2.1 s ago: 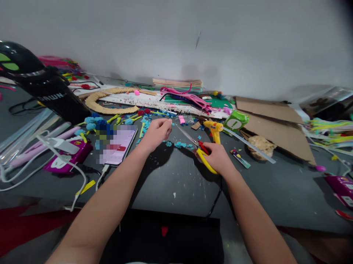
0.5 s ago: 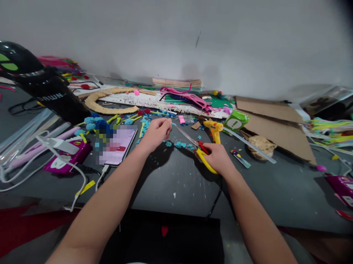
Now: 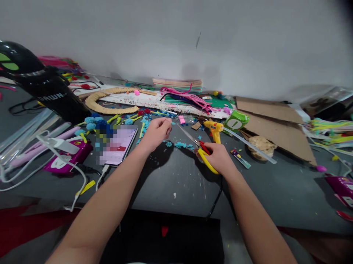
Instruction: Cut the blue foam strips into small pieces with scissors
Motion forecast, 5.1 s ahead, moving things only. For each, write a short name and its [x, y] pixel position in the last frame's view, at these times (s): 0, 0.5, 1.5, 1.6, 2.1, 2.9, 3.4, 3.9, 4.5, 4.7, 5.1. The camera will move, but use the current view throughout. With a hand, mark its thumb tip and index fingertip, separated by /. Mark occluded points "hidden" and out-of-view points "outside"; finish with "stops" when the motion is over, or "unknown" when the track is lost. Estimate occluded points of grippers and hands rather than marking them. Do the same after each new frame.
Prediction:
scissors with red and yellow handles: [199, 144] [198, 145] [198, 145] [198, 145] [202, 141] [196, 131] [189, 126] [204, 129] [196, 146] stops
right hand: [196, 153]/[205, 156] [197, 154]/[204, 157] [196, 154]/[204, 157] [196, 154]/[204, 158] [196, 148]/[208, 152] [195, 157]/[195, 133] [189, 164]/[198, 123] [197, 152]/[205, 132] [199, 155]/[200, 150] stops

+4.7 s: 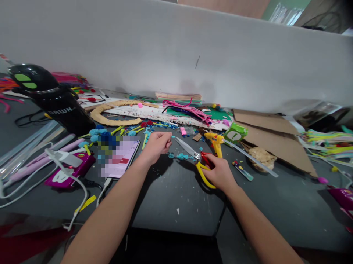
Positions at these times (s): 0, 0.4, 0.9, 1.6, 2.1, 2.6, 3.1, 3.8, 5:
scissors with red and yellow handles: [197, 158] [197, 157] [200, 156] [206, 152] stops
small blue foam piece: hidden hidden hidden hidden hidden hidden hidden [183, 158] [183, 138]
left hand: [174, 134]/[167, 143] [175, 135]/[168, 143] [176, 135]/[169, 143] [161, 138]/[155, 146] [183, 154]/[185, 153] [177, 158]/[180, 156] [179, 157]/[181, 157] [178, 157]/[181, 158] [181, 139]/[180, 146]
right hand: [200, 167]/[201, 162] [201, 166]/[201, 162] [202, 165]/[203, 161] [202, 160]/[210, 161] [203, 160]/[210, 159] [203, 162]/[207, 159] [204, 162]/[206, 157] [203, 163]/[206, 158] [201, 163]/[211, 162]

